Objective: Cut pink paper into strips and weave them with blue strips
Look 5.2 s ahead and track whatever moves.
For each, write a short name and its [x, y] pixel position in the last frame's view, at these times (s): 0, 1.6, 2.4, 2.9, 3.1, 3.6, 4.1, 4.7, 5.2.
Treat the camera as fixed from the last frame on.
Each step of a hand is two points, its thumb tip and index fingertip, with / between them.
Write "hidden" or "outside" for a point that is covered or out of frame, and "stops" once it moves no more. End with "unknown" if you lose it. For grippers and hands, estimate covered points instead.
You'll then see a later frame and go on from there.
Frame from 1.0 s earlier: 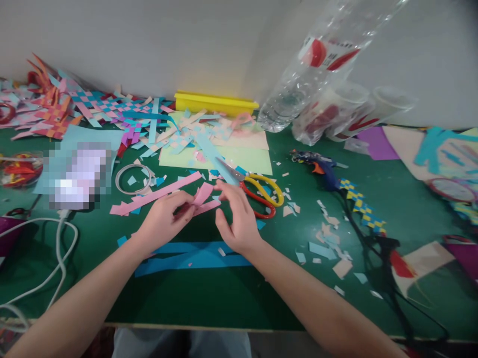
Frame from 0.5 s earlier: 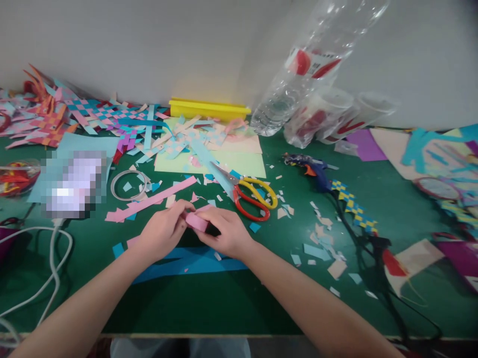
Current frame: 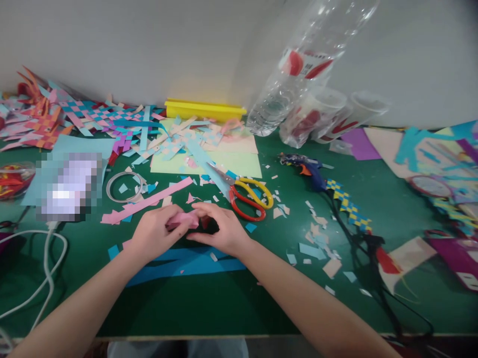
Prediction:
left hand: [189, 219]/[179, 225] [161, 166]/[173, 165] [163, 172]/[166, 163] [163, 152]/[163, 152] [162, 166]/[159, 169] [160, 161]/[162, 164] [166, 161]/[164, 162] [166, 165]/[162, 166] [170, 156]/[166, 157]
right hand: [186, 238]/[189, 208] [199, 215]/[189, 205] [197, 170]/[190, 168] [192, 166]/[192, 171] [192, 165]/[193, 169] [190, 168]/[192, 168] [191, 163]/[193, 165] stops

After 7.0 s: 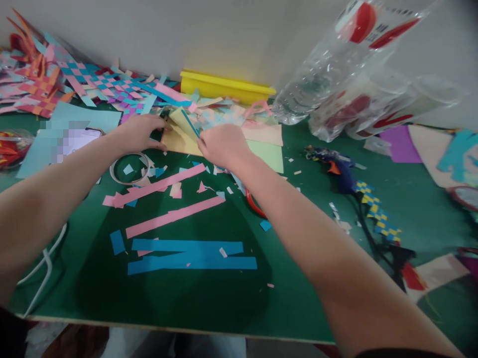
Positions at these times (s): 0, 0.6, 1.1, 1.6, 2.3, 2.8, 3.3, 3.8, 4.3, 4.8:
pink paper sheet: hidden hidden hidden [168, 146] [168, 146] [188, 146] [194, 146] [193, 144] [194, 143] [190, 139]
left hand: [170, 147]/[168, 133] [176, 140]/[172, 136] [168, 149]/[173, 138] [174, 143]/[173, 140] [175, 110]/[172, 104] [188, 150]/[192, 142] [188, 152]/[196, 134] [185, 148]/[188, 130] [189, 143]/[189, 132] [188, 135]/[175, 109]
right hand: [201, 139]/[205, 147] [201, 139]/[206, 146] [200, 139]/[204, 145] [201, 139]/[205, 145] [205, 140]/[201, 145] [211, 140]/[204, 137] [217, 144]/[212, 142] stops

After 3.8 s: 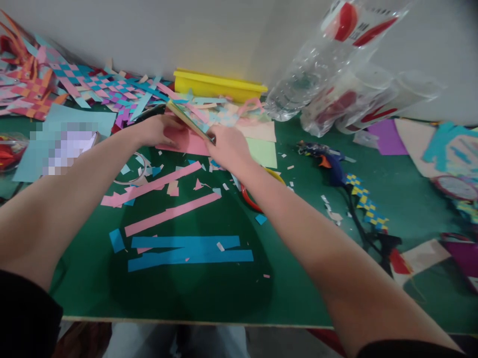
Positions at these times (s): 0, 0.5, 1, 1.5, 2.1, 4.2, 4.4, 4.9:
pink paper sheet: [188, 143] [190, 142] [186, 138] [186, 143] [172, 142] [202, 112] [219, 125] [239, 160]
stack of pastel green and yellow paper sheets: [223, 132] [225, 131] [225, 132] [225, 132] [225, 131] hidden [170, 131] [170, 131]
left hand: [181, 147]/[183, 129] [185, 142]/[184, 131] [183, 134]/[170, 109] [176, 124]/[175, 127] [165, 148]/[165, 169] unknown
right hand: [208, 139]/[205, 140] [210, 139]/[209, 143] [209, 139]/[209, 142] [212, 143]/[208, 144] [216, 144]/[209, 144] [236, 135]/[227, 128] [258, 144]/[251, 140] [277, 163]/[273, 162]

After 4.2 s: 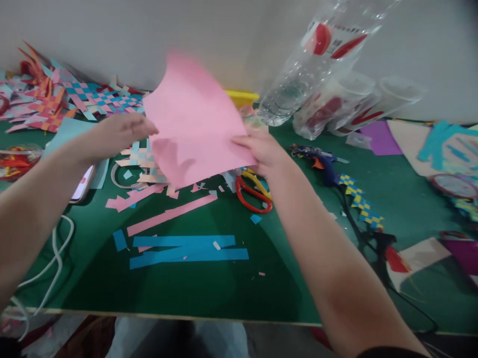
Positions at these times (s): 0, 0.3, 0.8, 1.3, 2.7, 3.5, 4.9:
pink paper sheet: [198, 121] [214, 132] [233, 164] [233, 165] [228, 173] [238, 154] [197, 153]
peach and light blue woven paper piece: [145, 161] [150, 165] [152, 160] hidden [150, 104] stops
right hand: [229, 141]/[221, 136] [250, 149]/[243, 146] [267, 166]/[264, 165] [265, 171]/[267, 170] [258, 180]/[259, 181] [258, 130]/[250, 132] [240, 174]/[231, 157]

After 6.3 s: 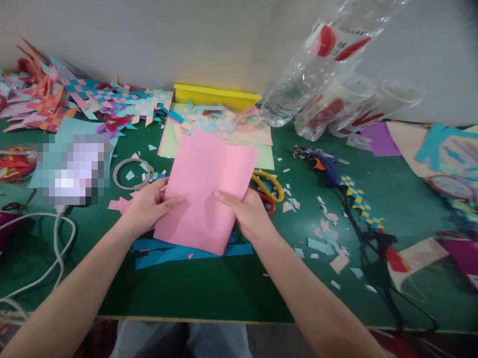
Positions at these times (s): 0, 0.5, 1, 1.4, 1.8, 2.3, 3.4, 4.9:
pink paper sheet: [206, 194] [208, 189] [219, 179] [224, 175] [225, 174] [225, 174] [215, 163] [190, 136]
left hand: [186, 200]/[185, 187] [182, 193]/[162, 212] [172, 184]/[174, 195] [182, 194]/[180, 205] [180, 199]/[177, 207] [179, 199]/[181, 208] [173, 189]/[163, 205] [162, 177]/[159, 192]
right hand: [214, 193]/[216, 183] [215, 192]/[219, 179] [228, 184]/[230, 174] [228, 184]/[232, 171] [229, 184]/[234, 166] [230, 184]/[233, 167] [209, 209]/[209, 188] [210, 201]/[212, 203]

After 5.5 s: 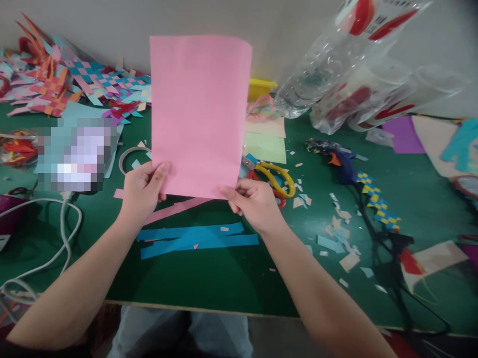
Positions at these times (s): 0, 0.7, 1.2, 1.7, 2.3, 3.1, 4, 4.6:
pink paper sheet: [199, 117] [227, 149] [230, 167] [227, 181] [219, 220] [203, 225] [205, 226] [196, 231]
left hand: [167, 166]/[166, 180] [184, 182]/[177, 195] [187, 185]/[171, 203] [189, 192]/[167, 207] unknown
right hand: [218, 190]/[226, 201] [229, 183]/[224, 186] [244, 172]/[238, 183] [271, 159]/[259, 175] [256, 165]/[250, 169] [234, 177]/[235, 175] [235, 178]/[237, 177] [237, 174]/[240, 184]

